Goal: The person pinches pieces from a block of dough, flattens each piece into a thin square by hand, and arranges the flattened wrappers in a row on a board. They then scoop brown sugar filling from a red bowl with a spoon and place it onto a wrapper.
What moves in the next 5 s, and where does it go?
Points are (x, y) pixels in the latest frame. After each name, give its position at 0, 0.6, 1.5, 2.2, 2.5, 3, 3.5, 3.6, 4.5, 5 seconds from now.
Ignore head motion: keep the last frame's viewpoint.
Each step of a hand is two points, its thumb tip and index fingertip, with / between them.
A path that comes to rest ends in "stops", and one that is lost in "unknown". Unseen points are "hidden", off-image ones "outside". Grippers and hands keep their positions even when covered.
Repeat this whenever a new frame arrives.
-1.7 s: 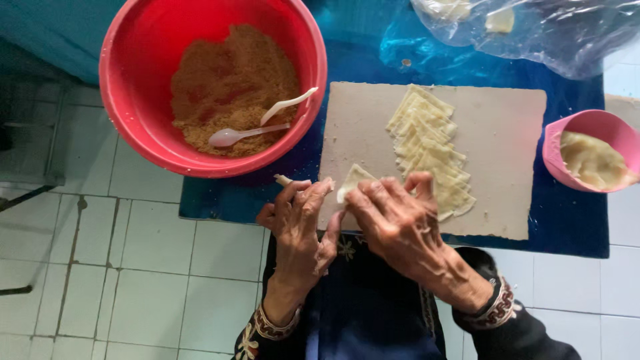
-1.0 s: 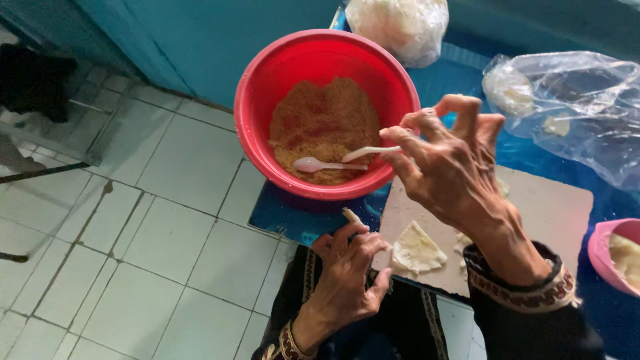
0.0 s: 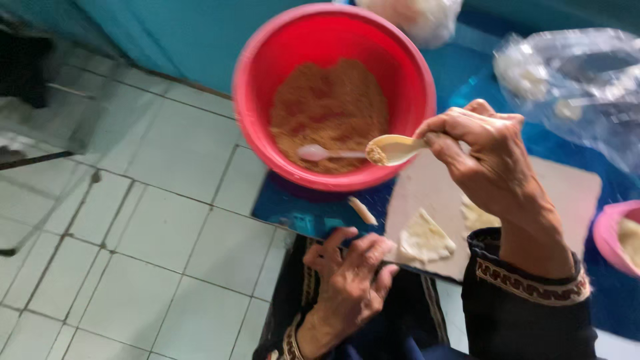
cream plastic spoon: (402, 148) (420, 236) (421, 241) (357, 144) stops
left hand: (389, 268)/(388, 245) (388, 263)/(378, 243) (231, 267)/(233, 266) (349, 285)/(353, 266) (362, 291)/(365, 278) (345, 269)/(341, 247) (353, 261)/(353, 240) (357, 262)/(355, 241) (379, 255)/(385, 242) (389, 254)/(393, 247)
right hand: (432, 140)/(424, 136) (447, 242)/(447, 234) (465, 261)/(449, 245) (406, 201)/(392, 186) (376, 286)/(376, 270) (430, 344)/(420, 326) (490, 314)/(477, 306) (508, 320)/(493, 310) (421, 257)/(430, 250) (421, 255)/(418, 245)

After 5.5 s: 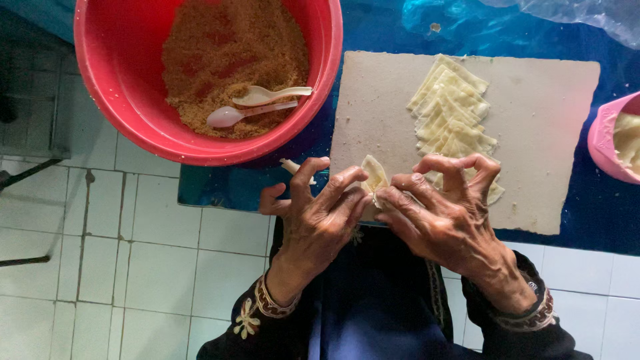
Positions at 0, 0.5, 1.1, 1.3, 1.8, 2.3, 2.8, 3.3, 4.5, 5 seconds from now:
thin dough wrapper: (374, 180) (371, 175) (366, 173) (369, 172) (368, 170) (368, 167) (368, 168) (368, 165) (356, 138) (307, 144)
left hand: (362, 195)/(360, 192) (363, 190)/(358, 185) (363, 188)/(364, 181) (366, 191)/(367, 181) (360, 187)/(364, 182) (363, 188)/(364, 179) (361, 187)/(365, 179) (364, 181)/(366, 169) (315, 230)/(298, 215) (358, 234)/(358, 215)
right hand: (383, 212)/(383, 191) (387, 188)/(382, 183) (385, 188)/(377, 179) (383, 198)/(377, 182) (377, 189)/(379, 180) (381, 183)/(377, 178) (382, 186)/(378, 177) (382, 178)/(378, 169) (360, 142)/(370, 130) (458, 211)/(464, 196)

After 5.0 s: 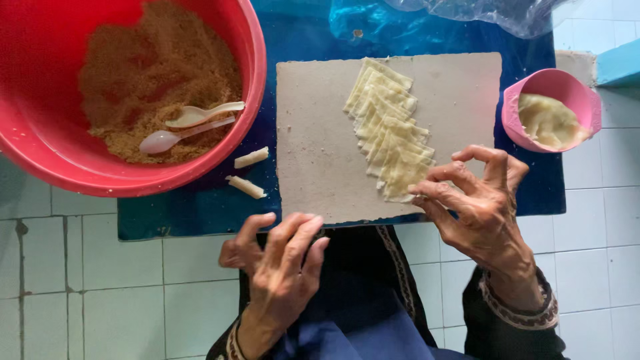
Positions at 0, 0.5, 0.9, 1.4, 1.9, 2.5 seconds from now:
cream plastic spoon: (203, 114) (203, 114) (203, 114) (203, 114) (206, 114) (214, 70)
thin dough wrapper: (406, 182) (404, 176) (428, 143) (327, 182) (343, 182) (343, 182)
left hand: (322, 238)/(317, 220) (375, 207)/(392, 179) (376, 212)/(387, 177) (309, 206)/(310, 192) (350, 207)/(337, 196) (363, 209)/(349, 192)
right hand: (411, 200)/(412, 185) (408, 180)/(413, 170) (448, 137)/(442, 133) (338, 215)/(327, 202) (272, 106)/(275, 93) (252, 51)/(261, 48)

